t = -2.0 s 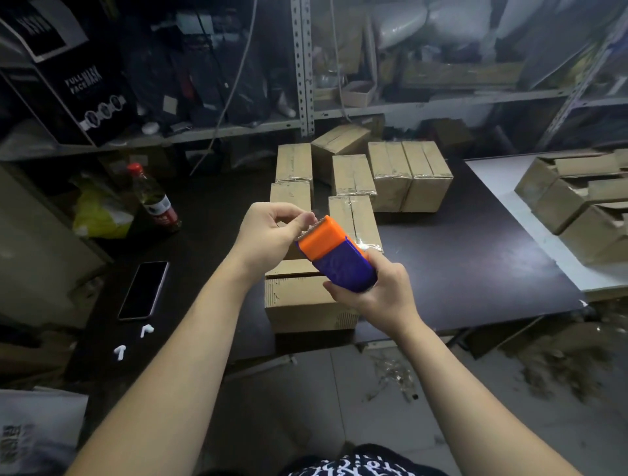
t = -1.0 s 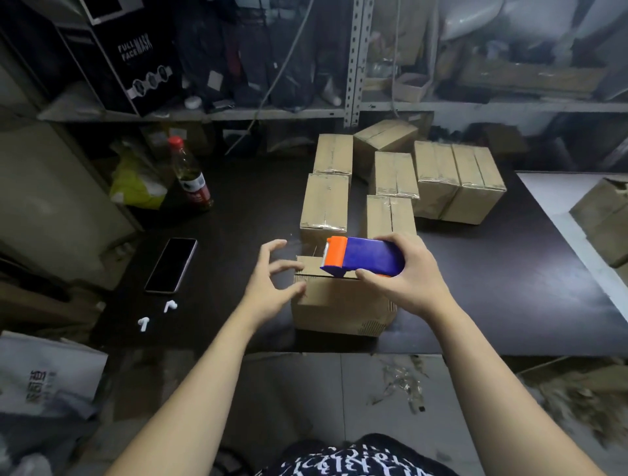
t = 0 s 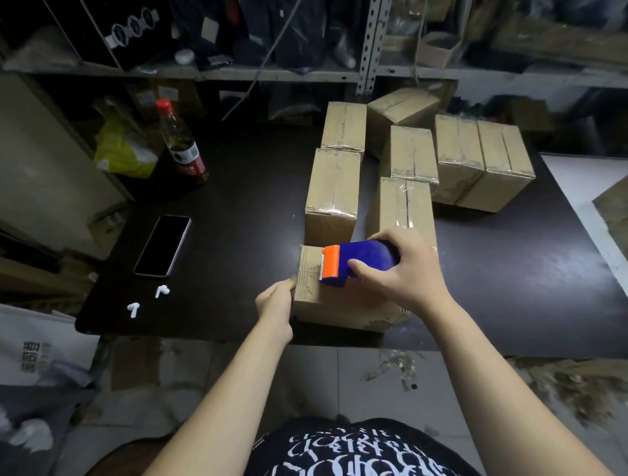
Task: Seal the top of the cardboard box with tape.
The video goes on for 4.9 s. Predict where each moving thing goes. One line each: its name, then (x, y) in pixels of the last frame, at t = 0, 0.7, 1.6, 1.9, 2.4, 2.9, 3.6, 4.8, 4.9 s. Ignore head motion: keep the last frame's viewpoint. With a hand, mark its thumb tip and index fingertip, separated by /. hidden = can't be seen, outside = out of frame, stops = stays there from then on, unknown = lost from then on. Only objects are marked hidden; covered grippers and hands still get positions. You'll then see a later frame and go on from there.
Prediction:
orange and blue tape dispenser: (358, 263) (368, 264) (445, 282) (452, 290) (468, 317) (475, 339) (440, 330) (418, 299) (415, 291)
small cardboard box: (343, 297) (356, 294) (373, 286) (381, 289) (383, 293) (387, 298) (381, 302) (332, 308) (344, 307)
left hand: (294, 276)/(296, 282) (315, 242)/(309, 235) (326, 236)/(325, 246) (351, 250)/(321, 238) (350, 253)/(322, 239) (349, 252)/(322, 237) (345, 254)/(316, 240) (295, 296)/(271, 308) (310, 298)/(285, 304)
right hand: (349, 268)/(369, 244) (371, 264)/(376, 247) (450, 283)/(450, 268) (458, 293)/(458, 278) (473, 323)/(476, 306) (480, 355)/(497, 349) (452, 329)/(446, 342) (414, 314)/(415, 319) (410, 310)/(418, 318)

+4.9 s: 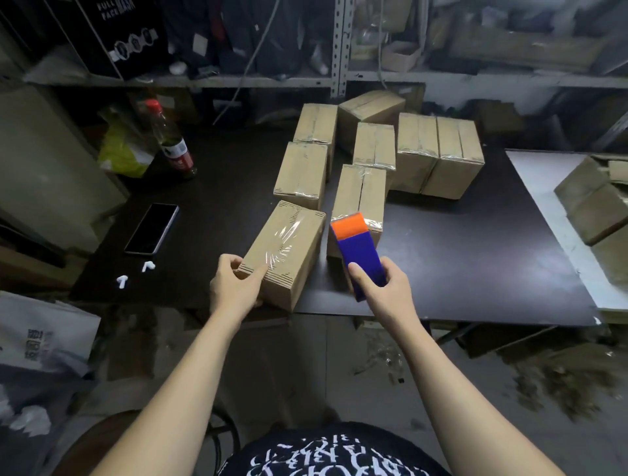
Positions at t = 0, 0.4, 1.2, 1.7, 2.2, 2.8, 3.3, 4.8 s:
orange and blue tape dispenser: (357, 250) (342, 240) (312, 249) (313, 249) (336, 267) (362, 255) (362, 252) (377, 260)
small cardboard box: (284, 252) (299, 256) stops
strip of clear tape: hidden hidden hidden hidden (298, 222) (308, 201) (331, 216) (286, 225)
left hand: (268, 259)/(248, 266) (277, 240)/(270, 256) (293, 210)/(295, 217) (300, 207)/(295, 213) (285, 187)/(282, 194) (276, 150)/(270, 162) (318, 203)/(311, 203) (276, 197)/(265, 197)
right hand: (351, 265)/(361, 274) (333, 267)/(350, 264) (304, 271)/(337, 268) (310, 266)/(330, 266) (329, 279)/(340, 282) (360, 262)/(378, 288) (361, 252)/(371, 282) (297, 243)/(299, 248)

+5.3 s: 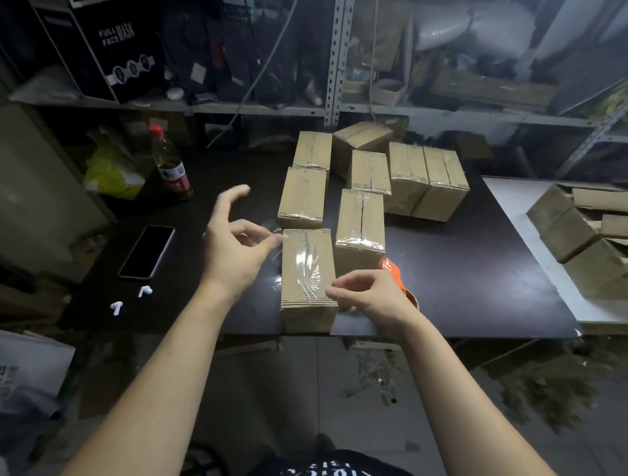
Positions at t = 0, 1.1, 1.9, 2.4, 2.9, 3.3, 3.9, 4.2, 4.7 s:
small cardboard box: (308, 278) (308, 278) (308, 278) (308, 278) (308, 277) (311, 281) (316, 286) (318, 288) (315, 295)
strip of clear tape: (303, 265) (310, 306) (311, 306) (309, 312) (309, 310) (315, 290) (316, 265) (317, 270) (316, 259)
left hand: (282, 235)/(258, 202) (267, 292)/(265, 296) (270, 296)/(268, 299) (279, 303)/(271, 300) (275, 316)/(282, 300) (291, 304)/(288, 282) (288, 272)/(288, 254) (293, 274)/(294, 263) (290, 265)/(294, 262)
right hand: (327, 288)/(331, 286) (351, 294)/(352, 295) (350, 297)/(350, 299) (336, 308)/(335, 307) (338, 312)/(339, 306) (341, 298)/(344, 287) (343, 277)/(342, 259) (345, 273)/(343, 265) (342, 266)/(338, 261)

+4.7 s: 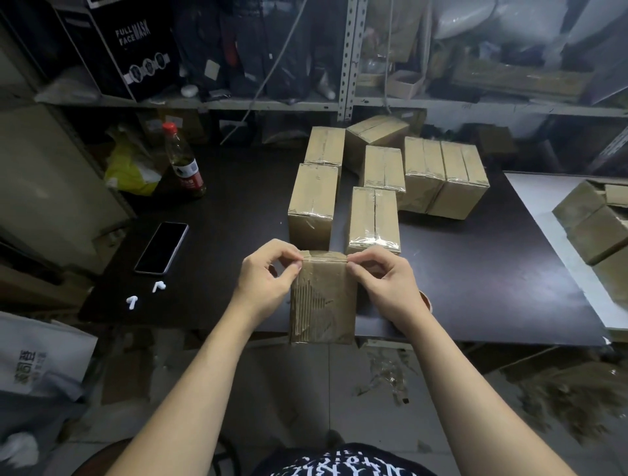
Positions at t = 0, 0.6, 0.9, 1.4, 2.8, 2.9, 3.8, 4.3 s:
small cardboard box: (323, 295) (319, 292) (320, 294) (326, 301) (312, 282) (312, 282) (308, 288) (309, 288)
left hand: (298, 264)/(302, 261) (294, 261)/(302, 252) (299, 261)/(300, 253) (310, 277)/(310, 270) (299, 287)/(299, 280) (305, 273)/(299, 262) (281, 263)/(279, 270) (266, 280)/(260, 260)
right hand: (350, 266)/(347, 261) (360, 264)/(344, 258) (341, 259)/(344, 258) (344, 274)/(342, 264) (353, 302)/(356, 290) (338, 308)/(346, 292) (321, 268)/(359, 279) (333, 277)/(372, 266)

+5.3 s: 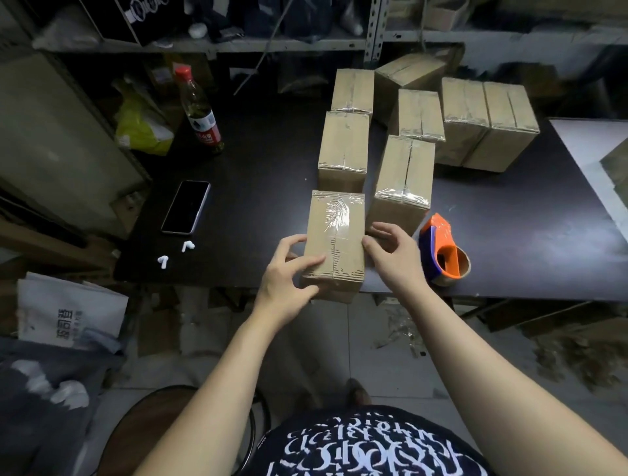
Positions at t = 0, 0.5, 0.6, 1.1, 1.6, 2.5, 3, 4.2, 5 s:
orange and blue tape dispenser: (442, 251) (442, 242) (441, 242) (449, 227) (396, 219) (393, 216) (404, 229) (454, 220) (459, 252)
small cardboard box: (335, 243) (360, 234) (361, 233) (363, 226) (377, 236) stops
strip of clear tape: hidden hidden hidden hidden hidden (355, 170) (351, 168) (410, 194) (378, 207)
left hand: (317, 287)/(323, 257) (365, 272)/(348, 255) (364, 271)/(347, 258) (372, 261)/(344, 255) (360, 174)/(361, 163) (346, 153)/(350, 148) (329, 123)/(332, 120) (403, 179)/(405, 177) (379, 191)/(383, 185)
right hand: (365, 239)/(371, 225) (419, 260)/(438, 262) (422, 261)/(440, 259) (447, 232)/(448, 249) (389, 247)/(408, 244) (386, 239)/(405, 245) (394, 250)/(412, 251) (446, 233)/(456, 240) (383, 226)/(368, 216)

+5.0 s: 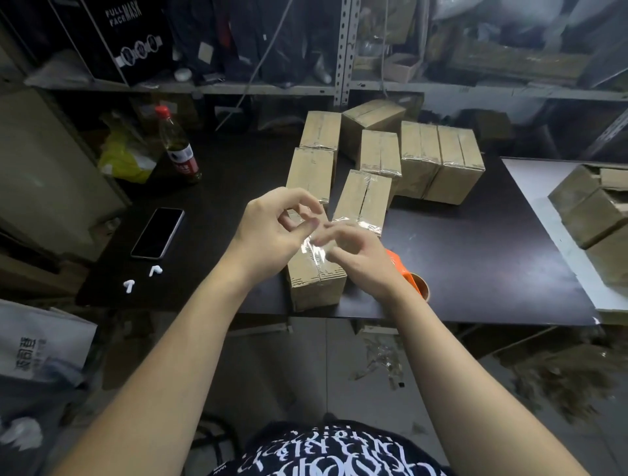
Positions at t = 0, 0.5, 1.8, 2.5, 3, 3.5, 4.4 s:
small cardboard box: (315, 266) (315, 266) (315, 266) (315, 266) (315, 266) (309, 257) (299, 243)
strip of clear tape: (320, 234) (316, 246) (314, 282) (317, 284) (315, 283) (313, 280) (306, 269)
left hand: (317, 219)/(320, 214) (293, 227)/(294, 217) (281, 278)/(282, 280) (287, 286)/(287, 285) (280, 292)/(283, 274) (287, 290)/(290, 284) (275, 283)/(283, 271)
right hand: (328, 251)/(314, 242) (341, 251)/(339, 260) (346, 259)/(347, 271) (339, 268)/(334, 275) (357, 275)/(354, 262) (337, 283)/(334, 275) (329, 275)/(325, 271)

